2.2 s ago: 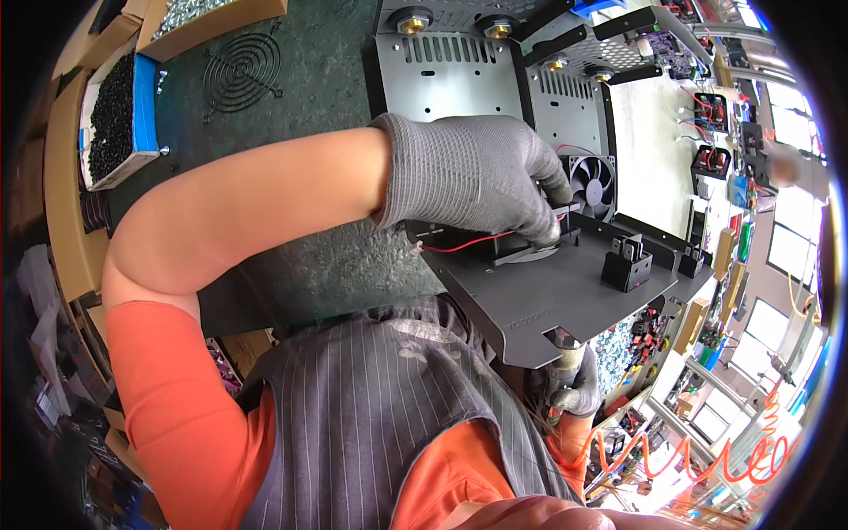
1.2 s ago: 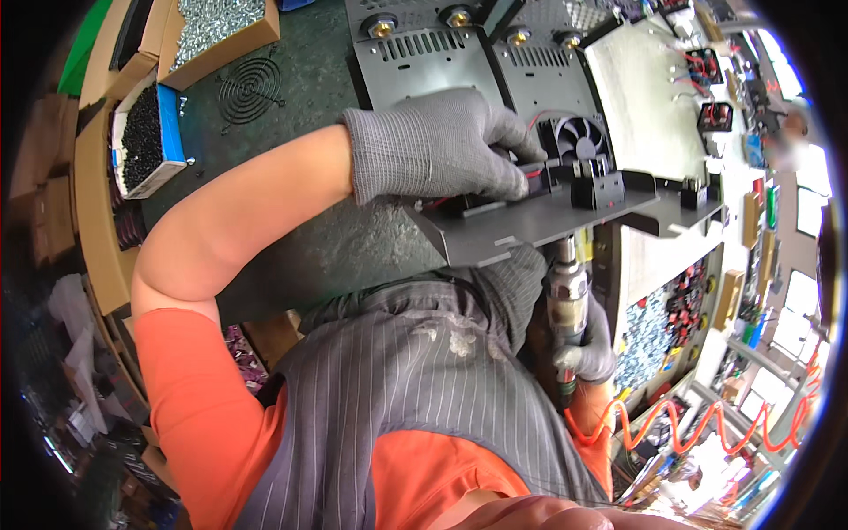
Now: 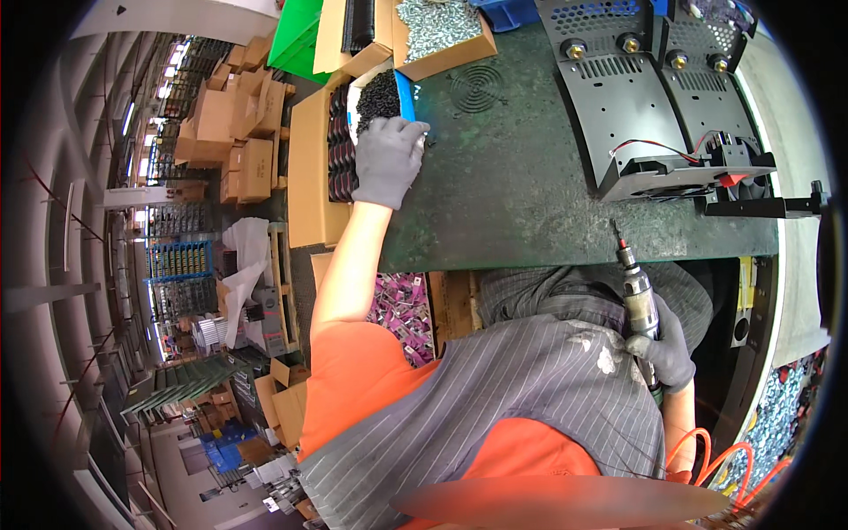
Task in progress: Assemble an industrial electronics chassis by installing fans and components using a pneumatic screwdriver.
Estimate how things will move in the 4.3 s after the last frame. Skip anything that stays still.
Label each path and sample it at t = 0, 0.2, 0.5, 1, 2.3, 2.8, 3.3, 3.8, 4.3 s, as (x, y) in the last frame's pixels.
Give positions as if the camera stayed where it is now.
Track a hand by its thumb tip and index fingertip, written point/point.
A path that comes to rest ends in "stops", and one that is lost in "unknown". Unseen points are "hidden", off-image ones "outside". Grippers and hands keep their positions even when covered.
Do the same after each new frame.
pneumatic screwdriver: (639, 299) (641, 301) (637, 303) (645, 327) (699, 307) (730, 182) (730, 287) (660, 329) (651, 311)
left hand: (426, 139)/(429, 127) (438, 141)/(434, 134) (432, 142)/(421, 144) (595, 210)/(611, 213) (618, 226)/(629, 196) (612, 230)/(633, 185) (639, 192)/(602, 132) (638, 187)/(640, 155) (638, 194)/(647, 159)
right hand: (631, 351)/(634, 293) (634, 349)/(634, 289) (627, 342)/(632, 286) (633, 388)/(633, 316) (663, 386)/(712, 266) (702, 259)/(736, 130) (724, 312)/(733, 208) (639, 384)/(660, 301) (633, 359)/(651, 280)

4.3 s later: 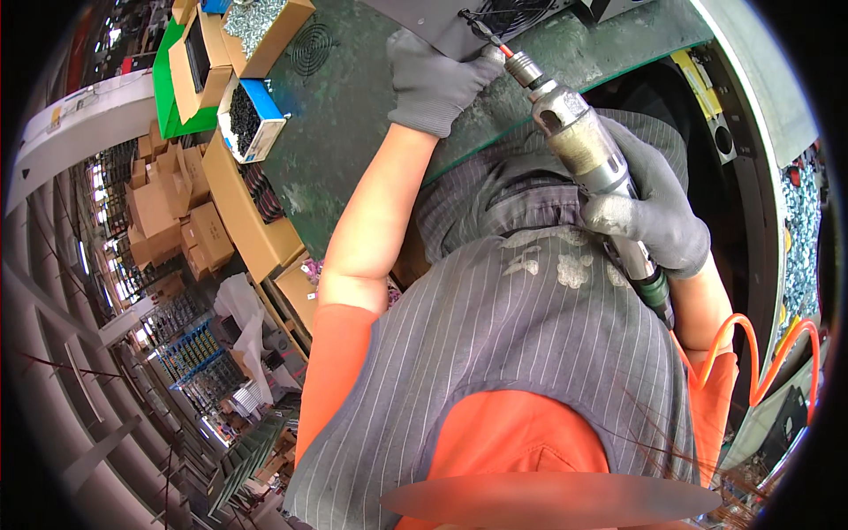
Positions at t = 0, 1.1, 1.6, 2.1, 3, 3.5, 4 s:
pneumatic screwdriver: (584, 148) (648, 159) (644, 166) (642, 168) (645, 160) (647, 161) (547, 179)
handful of small black screws: hidden hidden hidden outside (298, 102) stops
left hand: (512, 45)/(494, 4) (312, 21)/(305, 3) outside outside (295, 93)/(296, 85) (332, 112)/(328, 87) (392, 93)/(372, 61)
right hand: (592, 217)/(568, 116) (651, 206)/(644, 154) (640, 209)/(646, 154) (641, 216)/(638, 169) (643, 203)/(638, 153) (646, 200)/(641, 149) (558, 250)/(533, 165)

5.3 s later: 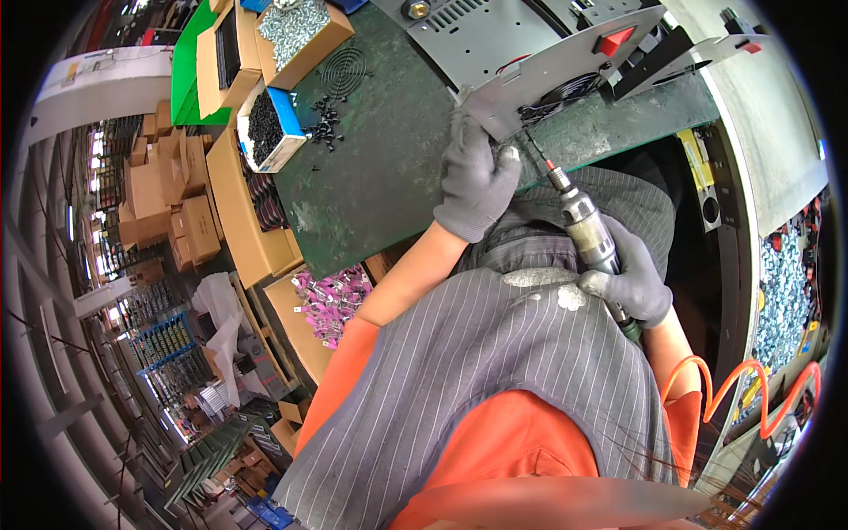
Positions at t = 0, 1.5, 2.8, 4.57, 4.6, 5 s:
pneumatic screwdriver: (590, 235) (597, 230) (615, 258) (643, 199) (642, 198) (658, 200)
left hand: (506, 152)/(495, 100) (328, 168)/(322, 161) (539, 153)/(556, 143) (501, 120)/(528, 61) (501, 121)/(528, 61) (511, 119)/(540, 67)
right hand: (588, 285)/(583, 216) (597, 276)/(589, 222) (617, 311)/(603, 241) (628, 252)/(640, 171) (628, 248)/(645, 169) (677, 257)/(634, 171)

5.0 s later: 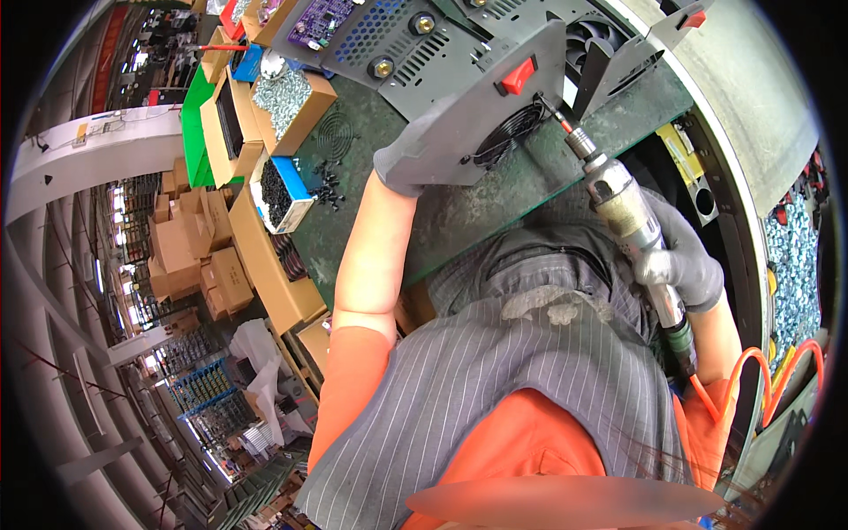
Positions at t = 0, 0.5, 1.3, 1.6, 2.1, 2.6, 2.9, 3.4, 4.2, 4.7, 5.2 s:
pneumatic screwdriver: (628, 216) (635, 232) (616, 245) (540, 265) (516, 271) (523, 263) (521, 260) (536, 262) (645, 280) (650, 256) (707, 212)
round black wire fan guard: (334, 135) (334, 135) (334, 135) (334, 135) (334, 135) (334, 135) (343, 134) (333, 161) (556, 192) (570, 161) (635, 90)
left hand: (487, 159)/(501, 104) (336, 137)/(343, 116) (358, 199)/(353, 194) (416, 215)/(411, 206) (423, 221)/(419, 212) (399, 193)/(401, 169) (358, 147)/(335, 114) (314, 157)/(309, 141) (551, 199)/(547, 179) (564, 164)/(558, 143) (598, 141)/(618, 96)
right hand: (648, 273)/(606, 189) (652, 276)/(626, 198) (615, 286)/(611, 233) (547, 318)/(536, 259) (521, 322)/(514, 275) (528, 308)/(521, 259) (529, 309)/(524, 259) (542, 320)/(535, 265) (644, 341)/(633, 269) (649, 315)/(639, 256) (709, 271)/(689, 197)

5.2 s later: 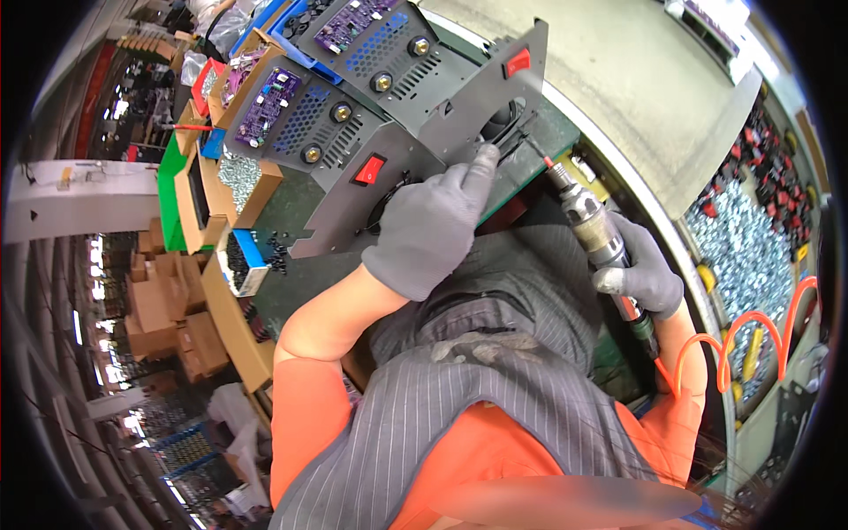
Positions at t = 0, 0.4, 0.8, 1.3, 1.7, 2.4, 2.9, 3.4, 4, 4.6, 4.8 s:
pneumatic screwdriver: (598, 233) (613, 187) (613, 180) (616, 181) (631, 184) (648, 197) (650, 192) (616, 226) (545, 254) (560, 257) (559, 254)
round black wire fan guard: (500, 143) (498, 124) (493, 120) hidden hidden hidden hidden hidden (492, 147) stops
black square cooling fan: (466, 111) (466, 111) (466, 111) (466, 111) (495, 104) (528, 113) (545, 113) (520, 149) (484, 124) (519, 125) (519, 125)
gray metal chassis with red switch: (431, 90) (431, 90) (431, 90) (431, 90) (431, 90) (431, 90) (431, 90) (431, 93) (420, 88) (418, 104) (418, 104)
left hand: (472, 196)/(486, 152) (504, 167)/(512, 114) (500, 163)/(510, 114) (424, 95)/(425, 94) (470, 105)/(452, 100) (488, 112)/(511, 82) (499, 113)/(518, 78) (480, 144)/(505, 111) (467, 138)/(494, 105) (268, 234)/(269, 217) (284, 257)/(283, 247)
right hand: (601, 288)/(582, 223) (619, 233)/(606, 190) (621, 227)/(608, 175) (622, 227)/(604, 177) (635, 234)/(622, 181) (643, 241)/(644, 199) (642, 231)/(641, 184) (617, 281)/(609, 226) (541, 292)/(536, 240) (555, 291)/(553, 250) (555, 286)/(555, 244)

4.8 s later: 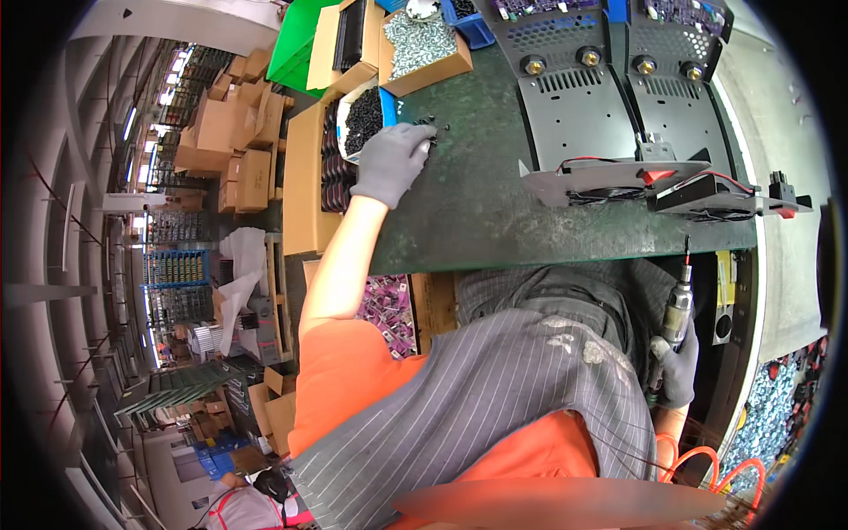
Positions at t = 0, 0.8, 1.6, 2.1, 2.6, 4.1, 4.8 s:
pneumatic screwdriver: (676, 318) (665, 326) (643, 348) (676, 335) (679, 316) (659, 318) (658, 321)
gray metal chassis with red switch: (684, 127) (684, 127) (684, 127) (684, 127) (703, 168) (683, 127) (683, 127)
left hand: (430, 146)/(433, 135) (549, 226)/(566, 233) (640, 236)/(639, 245) (695, 246)/(727, 233) (740, 209)/(723, 182) (427, 124)/(429, 114) (421, 122)/(427, 116)
right hand: (660, 343)/(675, 306) (656, 357)/(672, 310) (621, 392)/(643, 339) (654, 376)/(669, 317) (658, 364)/(670, 302) (641, 345)/(657, 308) (639, 346)/(658, 309)

